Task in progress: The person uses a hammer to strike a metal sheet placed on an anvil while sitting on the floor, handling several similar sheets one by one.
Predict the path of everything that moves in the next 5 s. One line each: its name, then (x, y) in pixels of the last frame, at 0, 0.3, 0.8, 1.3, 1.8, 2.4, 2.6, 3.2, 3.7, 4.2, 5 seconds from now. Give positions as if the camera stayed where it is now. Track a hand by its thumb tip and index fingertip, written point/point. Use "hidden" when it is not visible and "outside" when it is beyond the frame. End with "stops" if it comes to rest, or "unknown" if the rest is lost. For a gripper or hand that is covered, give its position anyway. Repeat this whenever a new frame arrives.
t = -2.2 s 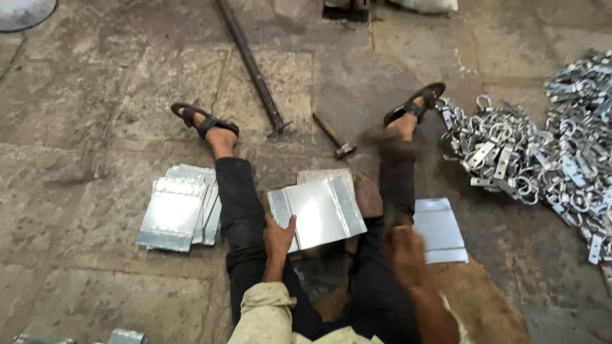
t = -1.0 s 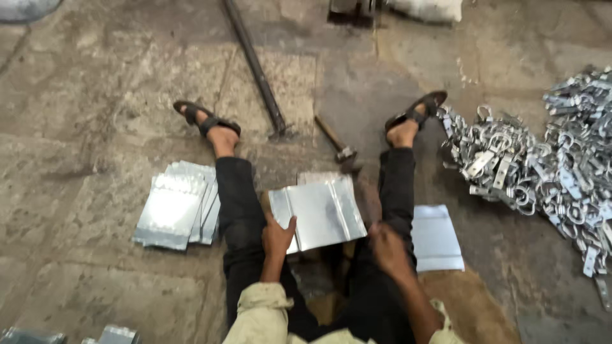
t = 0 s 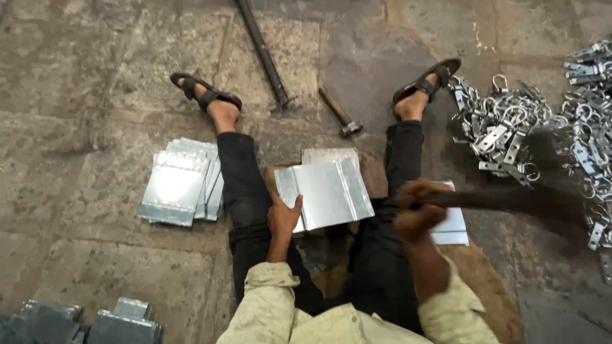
shiny ridged metal sheet: (324, 194) (322, 198) (322, 195) (323, 195) (307, 173) (322, 177) (318, 177) (322, 174) (326, 157) (326, 162) (319, 158)
dark ball-peen hammer: (492, 201) (366, 181) (370, 185) (391, 175) (391, 186) (382, 206) (378, 211) (378, 208) (376, 209) (428, 203) (383, 189)
left hand: (301, 198)/(276, 195) (302, 197)/(274, 192) (303, 198)/(277, 194) (301, 199)/(274, 194) (284, 192)/(272, 196) (305, 175)/(281, 168) (300, 175)/(278, 179) (320, 180)/(290, 184) (323, 165)/(293, 163) (318, 169)/(291, 166) (313, 165)/(284, 166)
right hand: (426, 204)/(414, 197) (374, 202)/(371, 211) (365, 203)/(367, 203) (377, 197)/(372, 205) (390, 210)/(382, 221) (383, 226)/(379, 236) (382, 231)/(377, 243) (384, 221)/(381, 234) (376, 222)/(374, 223) (405, 220)/(398, 218) (385, 210)/(380, 222)

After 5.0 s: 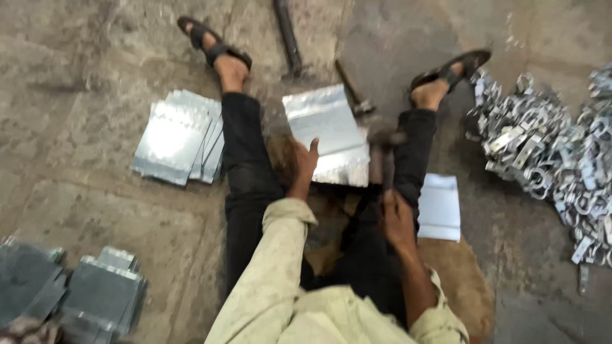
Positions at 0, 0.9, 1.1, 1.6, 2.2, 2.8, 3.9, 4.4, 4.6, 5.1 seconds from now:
shiny ridged metal sheet: (325, 130) (327, 128) (325, 130) (328, 129) (332, 128) (329, 130) (316, 162) (327, 162) (328, 164) (317, 151)
dark ball-peen hammer: (388, 172) (369, 184) (369, 176) (349, 189) (361, 188) (356, 180) (375, 194) (383, 188) (381, 183) (377, 195)
left hand: (318, 137)/(287, 133) (320, 135)/(291, 130) (319, 133)/(289, 130) (318, 136)/(295, 134) (311, 125)/(292, 122) (305, 129)/(288, 126) (301, 177)/(288, 164) (305, 160)/(281, 139) (301, 168)/(278, 164) (291, 156)/(280, 153)
right hand: (387, 194)/(380, 205) (368, 199)/(367, 203) (367, 200)/(365, 209) (356, 203)/(356, 208) (360, 209)/(357, 214) (358, 198)/(358, 208) (373, 207)/(376, 203) (380, 205)/(388, 190) (376, 207)/(384, 192) (372, 217)/(371, 222)

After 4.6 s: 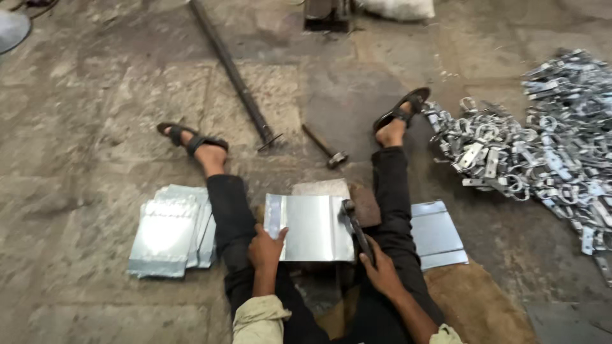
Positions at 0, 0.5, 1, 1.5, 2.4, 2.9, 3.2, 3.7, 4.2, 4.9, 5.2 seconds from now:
shiny ridged metal sheet: (309, 227) (297, 217) (296, 214) (299, 213) (302, 218) (304, 218) (303, 219) (300, 221) stops
dark ball-peen hammer: (361, 235) (359, 248) (355, 252) outside (359, 252) (384, 251) (403, 223) (358, 251) (401, 257) (372, 247) (420, 204)
left hand: (284, 237)/(263, 238) (274, 227)/(263, 226) (277, 230)/(263, 223) (280, 227)/(263, 216) (279, 230)/(258, 214) (281, 231)/(264, 222) (281, 229)/(265, 222) (281, 234)/(263, 226) (280, 237)/(265, 232) stops
right hand: (361, 260)/(366, 243) (359, 271)/(360, 277) (361, 276)/(361, 290) (409, 289)/(400, 292) (364, 272)/(365, 280) (376, 278)/(375, 283) (407, 260)/(398, 275) (367, 275)/(365, 288) (383, 272)/(374, 269) (378, 271)/(378, 274) (417, 242)/(410, 257)

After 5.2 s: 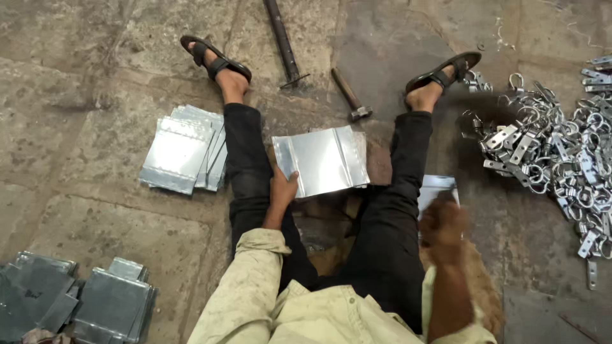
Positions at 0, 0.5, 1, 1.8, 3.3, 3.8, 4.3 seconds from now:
dark ball-peen hammer: (461, 158) (365, 191) (445, 222) (360, 191) (390, 157) (360, 174) (496, 209)
right hand: (446, 194)/(434, 208) (372, 215)/(367, 223) (412, 223)/(406, 216) (369, 214)/(370, 215) (395, 183)/(389, 192) (370, 192)/(368, 196) (443, 205)/(428, 186)

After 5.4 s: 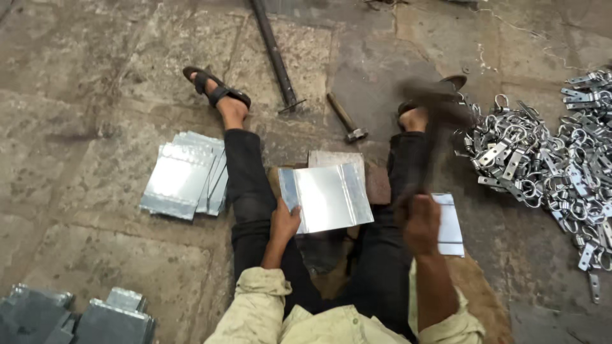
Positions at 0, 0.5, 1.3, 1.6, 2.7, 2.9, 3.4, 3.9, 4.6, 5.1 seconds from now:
shiny ridged metal sheet: (325, 198) (323, 201) (326, 201) (325, 202) (336, 157) (335, 184) (334, 179) (316, 173) (318, 188) (325, 196)
dark ball-peen hammer: (428, 158) (372, 186) (399, 159) (390, 182) (384, 208) (394, 211) (362, 207) (367, 204) (365, 206) (427, 166)
left hand: (299, 206)/(286, 201) (299, 208)/(286, 204) (300, 212)/(287, 205) (301, 211)/(287, 203) (303, 187)/(298, 180) (297, 198)/(309, 189) (315, 163)/(299, 153) (294, 174)/(285, 178) (300, 184)/(274, 179) (310, 191)/(280, 183)
right hand: (419, 194)/(404, 204) (376, 203)/(372, 216) (398, 198)/(388, 208) (375, 206)/(370, 208) (387, 226)/(376, 239) (399, 230)/(384, 239) (368, 229)/(368, 231) (372, 226)/(370, 227) (367, 227)/(370, 229) (412, 192)/(404, 198)

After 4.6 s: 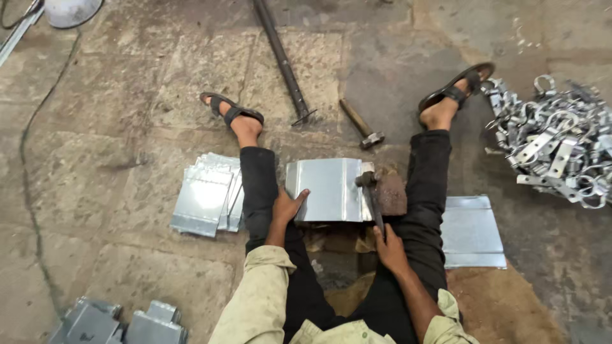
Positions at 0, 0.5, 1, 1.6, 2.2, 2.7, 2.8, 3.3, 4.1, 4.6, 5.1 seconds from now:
dark ball-peen hammer: (373, 205) (423, 163) (405, 145) (387, 155) (373, 180) (373, 197) (366, 186) (386, 182) (369, 195) (387, 205) (518, 200)
left hand: (306, 188)/(281, 184) (313, 196)/(286, 188) (312, 193)/(284, 193) (309, 191)/(281, 187) (310, 190)/(283, 192) (311, 189)/(284, 192) (309, 191)/(281, 191) (309, 192)/(289, 199) stops
right hand: (376, 227)/(380, 229) (409, 193)/(402, 199) (401, 180)/(405, 178) (393, 185)/(392, 196) (380, 198)/(382, 207) (368, 215)/(373, 208) (375, 206)/(380, 209) (374, 209)/(377, 204) (379, 220)/(382, 230) (381, 229)/(385, 223) (450, 220)/(426, 216)

